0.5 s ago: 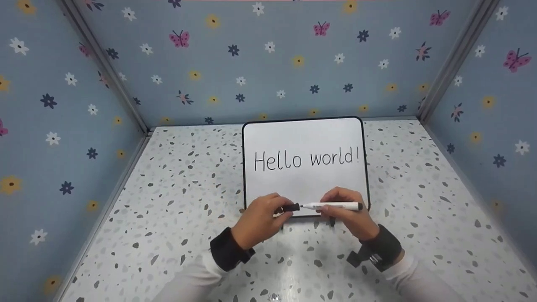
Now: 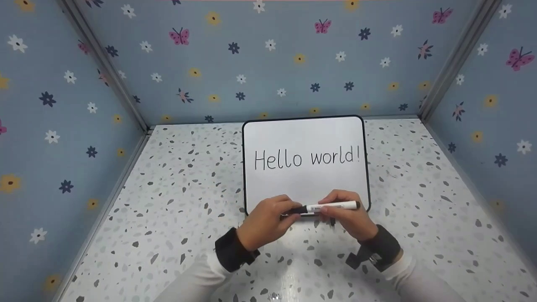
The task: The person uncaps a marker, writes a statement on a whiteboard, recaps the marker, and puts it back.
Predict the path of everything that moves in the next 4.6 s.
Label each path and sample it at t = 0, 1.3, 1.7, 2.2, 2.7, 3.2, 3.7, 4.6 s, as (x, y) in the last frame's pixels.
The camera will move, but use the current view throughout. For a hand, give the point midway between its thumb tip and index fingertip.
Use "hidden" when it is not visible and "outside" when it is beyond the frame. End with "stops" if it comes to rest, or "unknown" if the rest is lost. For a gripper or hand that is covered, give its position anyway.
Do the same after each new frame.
white marker pen: (332, 206) (323, 207) (322, 215) (321, 216) (320, 217) (327, 212) (386, 171) (412, 194)
black marker cap: (298, 210) (292, 211) (295, 216) (297, 217) (299, 217) (303, 212) (369, 156) (406, 181)
left hand: (296, 209) (289, 211) (290, 214) (292, 215) (293, 215) (290, 208) (248, 187) (223, 189)
right hand: (314, 205) (316, 205) (311, 214) (310, 216) (311, 217) (321, 209) (378, 169) (407, 200)

